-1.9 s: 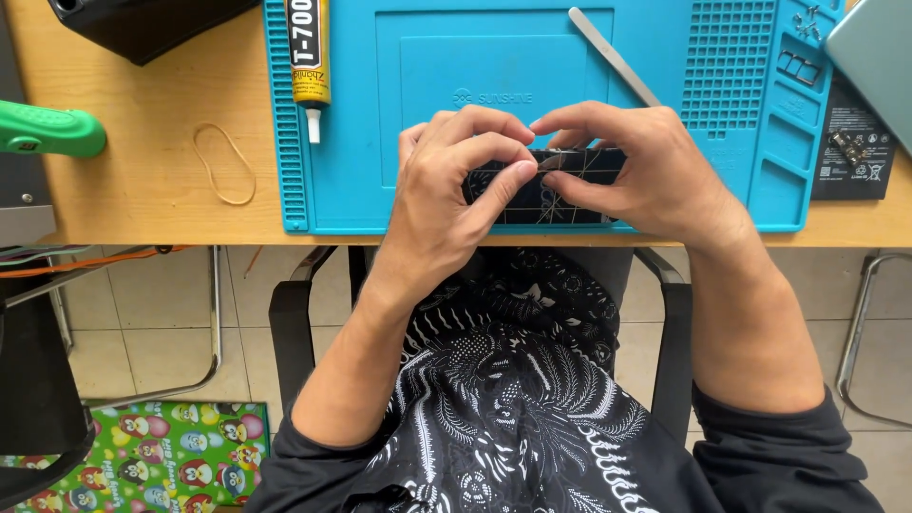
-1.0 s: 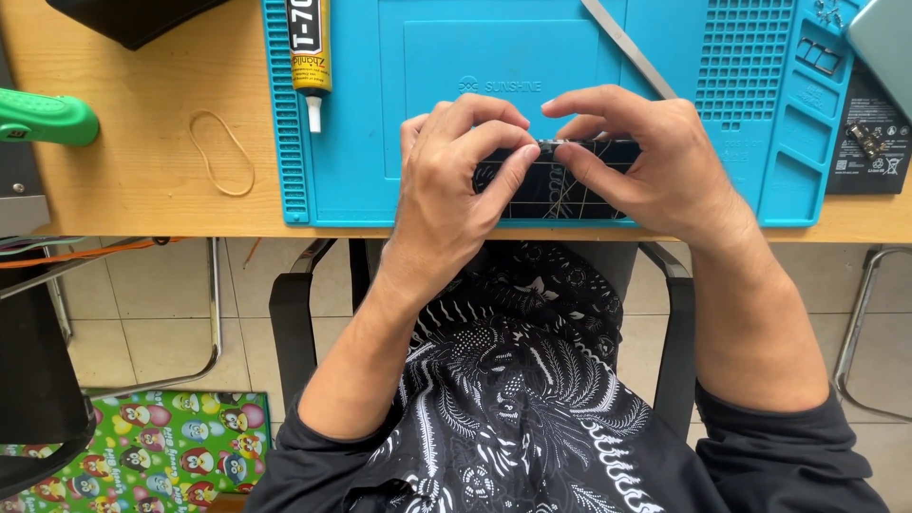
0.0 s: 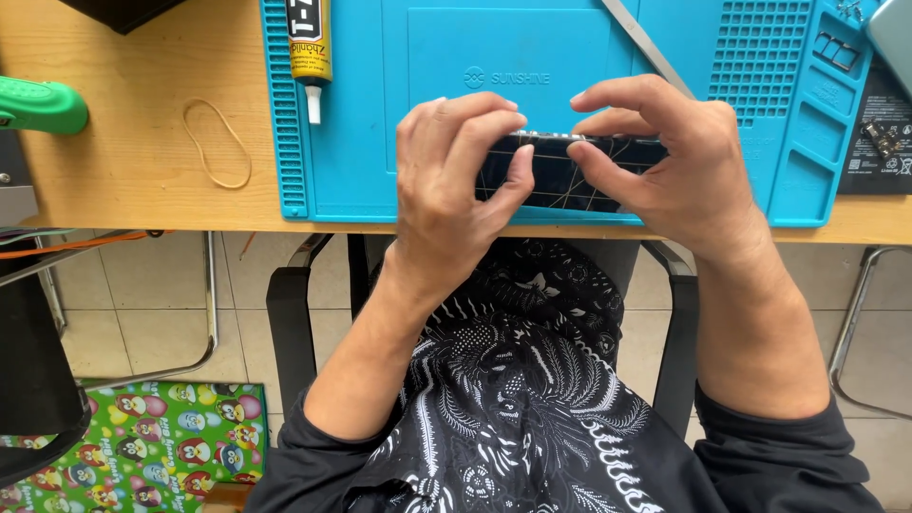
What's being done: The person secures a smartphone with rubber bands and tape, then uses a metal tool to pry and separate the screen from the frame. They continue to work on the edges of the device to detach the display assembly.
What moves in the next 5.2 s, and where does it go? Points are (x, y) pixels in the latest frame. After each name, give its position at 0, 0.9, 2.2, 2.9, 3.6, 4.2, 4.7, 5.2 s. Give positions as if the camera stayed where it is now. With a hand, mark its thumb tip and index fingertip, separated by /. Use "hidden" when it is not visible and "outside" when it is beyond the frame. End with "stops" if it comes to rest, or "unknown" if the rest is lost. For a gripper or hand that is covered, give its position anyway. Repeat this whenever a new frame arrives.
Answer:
left hand: (526, 142)/(521, 122) (558, 147)/(550, 154) (551, 147)/(554, 109) (552, 156)/(556, 131) (525, 156)/(548, 157) (522, 162)/(537, 172) (522, 156)/(553, 169) (513, 158)/(553, 164)
right hand: (566, 144)/(579, 109) (573, 151)/(573, 98) (571, 150)/(575, 91) (574, 149)/(582, 122) (583, 163)/(590, 176) (583, 162)/(555, 179) (584, 154)/(575, 173) (584, 160)/(582, 174)

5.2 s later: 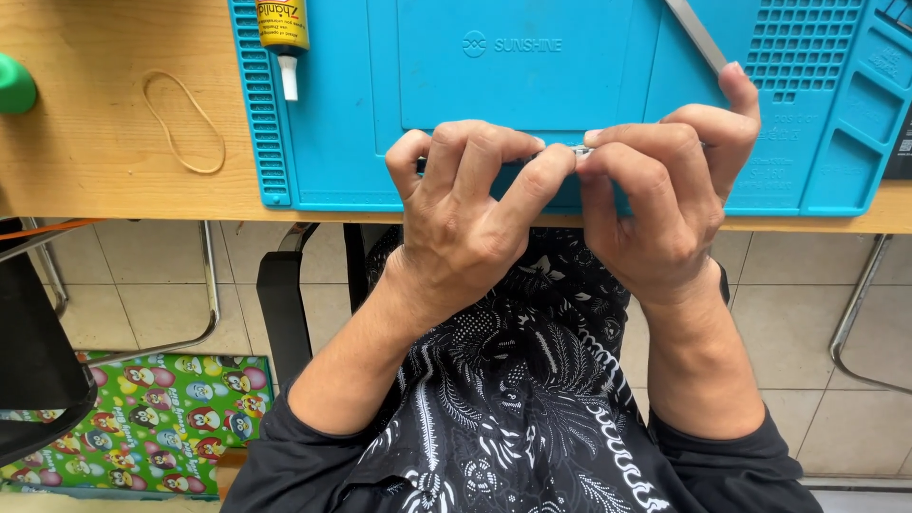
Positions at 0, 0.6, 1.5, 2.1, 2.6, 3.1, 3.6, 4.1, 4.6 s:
black smartphone wrapped in rubber bands: (567, 157) (569, 157) (567, 160) (565, 158) (568, 154) (572, 145) (571, 147) (571, 132) (686, 197)
left hand: (514, 148)/(561, 155) (539, 147)/(567, 151) (539, 157)/(574, 165) (532, 175)/(549, 167) (525, 155)/(542, 148) (546, 146)/(545, 137) (582, 152)/(542, 149) (540, 116)/(546, 110) (547, 185)/(561, 165)
right hand: (596, 149)/(593, 164) (597, 149)/(599, 166) (591, 173)/(623, 194) (601, 155)/(582, 169) (588, 151)/(601, 151) (619, 140)/(609, 132) (606, 147)/(610, 139) (600, 115)/(615, 113) (807, 290)/outside

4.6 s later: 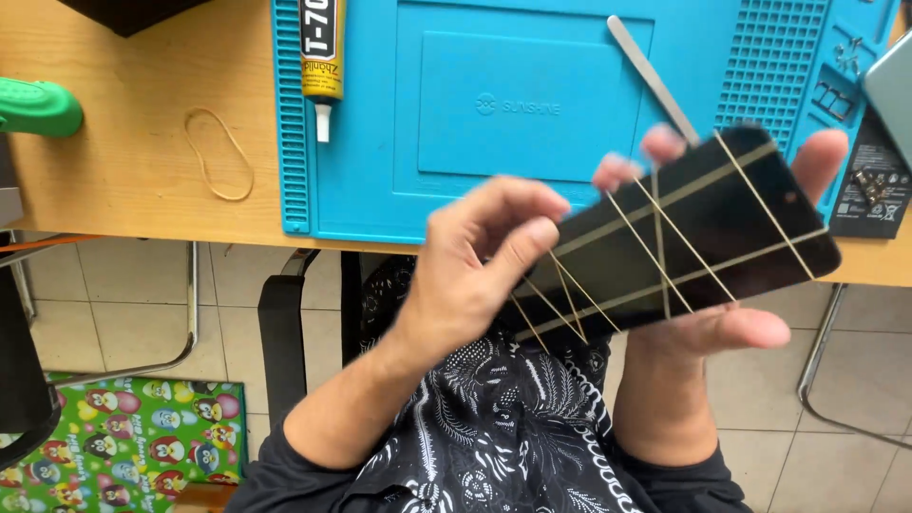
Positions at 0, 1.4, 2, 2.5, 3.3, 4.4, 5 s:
black smartphone wrapped in rubber bands: (667, 242) (656, 301) (648, 307) (666, 298) (672, 290) (524, 123) (524, 123)
left hand: (553, 227)/(564, 211) (552, 300)/(559, 296) (561, 293)/(537, 316) (554, 302)/(565, 296) (557, 307)/(575, 284) outside outside
right hand: (765, 323)/(842, 164) (806, 352)/(694, 206) (791, 355)/(671, 208) (813, 341)/(690, 193) (817, 320)/(698, 181) outside outside

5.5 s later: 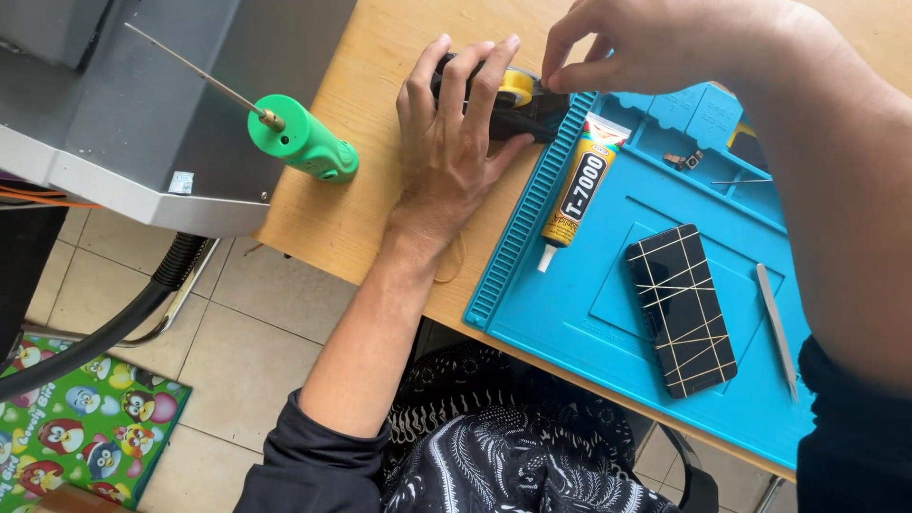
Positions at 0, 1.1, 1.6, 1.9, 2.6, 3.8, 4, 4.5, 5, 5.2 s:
black smartphone wrapped in rubber bands: (681, 311) (681, 311) (681, 311) (681, 311) (681, 311) (674, 356) (673, 356) (673, 355) (661, 351) (654, 347)
small piece of clear tape: (536, 81) (558, 85) (598, 115) (633, 142) hidden (693, 351) (692, 350) (694, 350) (690, 346) (679, 336)
left hand: (530, 128)/(510, 45) (531, 132)/(514, 44) (531, 134)/(516, 46) (564, 156)/(569, 118) (737, 284)/(723, 284) (701, 367)/(690, 364) (698, 362)/(686, 359) (693, 359)/(685, 359) (678, 358)/(684, 352) (690, 355)/(690, 347)
right hand: (557, 79)/(556, 75) (584, 82)/(588, 98) (608, 78)/(606, 76) (654, 147)/(622, 142) (753, 334)/(793, 275) (704, 355)/(699, 341) (700, 356)/(698, 343) (689, 357)/(696, 342) (693, 341)/(696, 340) (690, 341)/(695, 342)

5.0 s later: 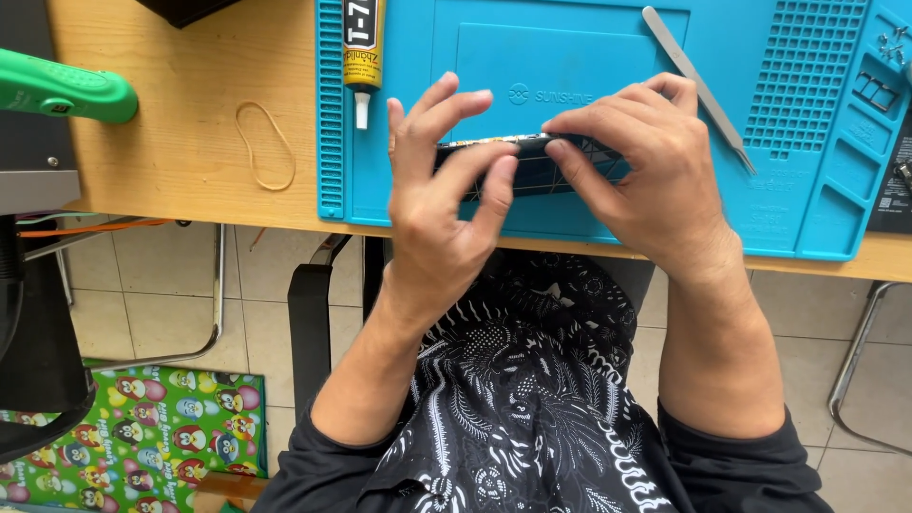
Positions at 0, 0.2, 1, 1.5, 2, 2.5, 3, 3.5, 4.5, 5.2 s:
left hand: (499, 157)/(511, 147) (468, 139)/(482, 131) (523, 141)/(534, 151) (484, 146)/(503, 147) (543, 130)/(526, 135) (539, 126)/(524, 135) (534, 123)/(521, 129) (525, 117)/(518, 128) (529, 146)/(537, 127) (517, 153)/(547, 130)
right hand: (549, 136)/(550, 134) (546, 138)/(551, 136) (553, 144)/(547, 126) (544, 135)/(547, 131) (541, 145)/(552, 130) (539, 143)/(547, 124) (535, 144)/(546, 121) (537, 132)/(545, 125) (549, 144)/(555, 151) (559, 149)/(558, 153)

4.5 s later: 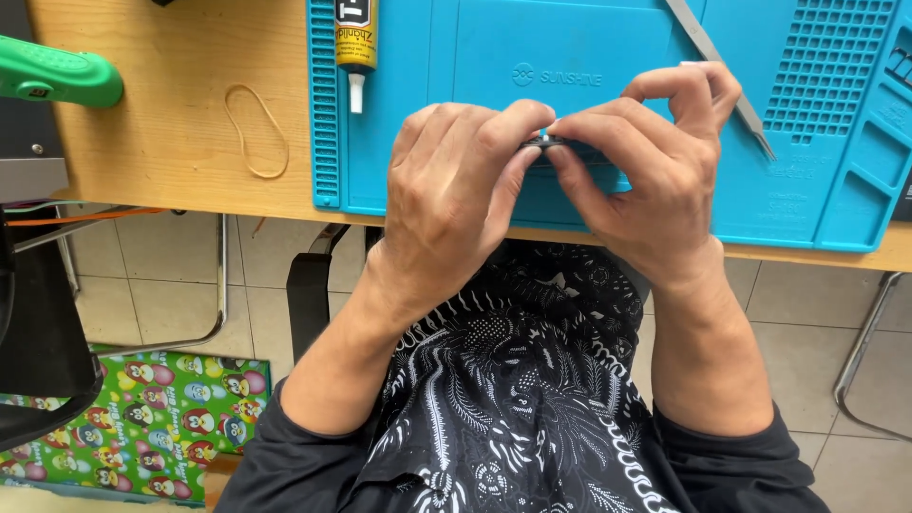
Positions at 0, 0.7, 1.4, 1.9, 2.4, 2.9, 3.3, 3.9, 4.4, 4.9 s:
black smartphone wrapped in rubber bands: (542, 151) (543, 153) (546, 154) (549, 155) (551, 162) (547, 160) (553, 158) (555, 164) (549, 161) (543, 167)
left hand: (533, 134)/(542, 114) (520, 142)/(553, 117) (535, 156)/(534, 163) (531, 155)/(541, 156) (544, 161)/(557, 162) (516, 169)/(531, 162) (527, 160)/(541, 163) (529, 180)/(548, 163) (530, 166)/(535, 161) (518, 183)/(519, 149)
right hand: (554, 132)/(561, 139) (566, 137)/(565, 141) (567, 157)/(585, 163) (566, 156)/(587, 170) (567, 170)/(594, 187) (564, 169)/(574, 179) (563, 162)/(576, 169) (565, 174)/(599, 177) (564, 162)/(592, 148) (573, 189)/(590, 189)

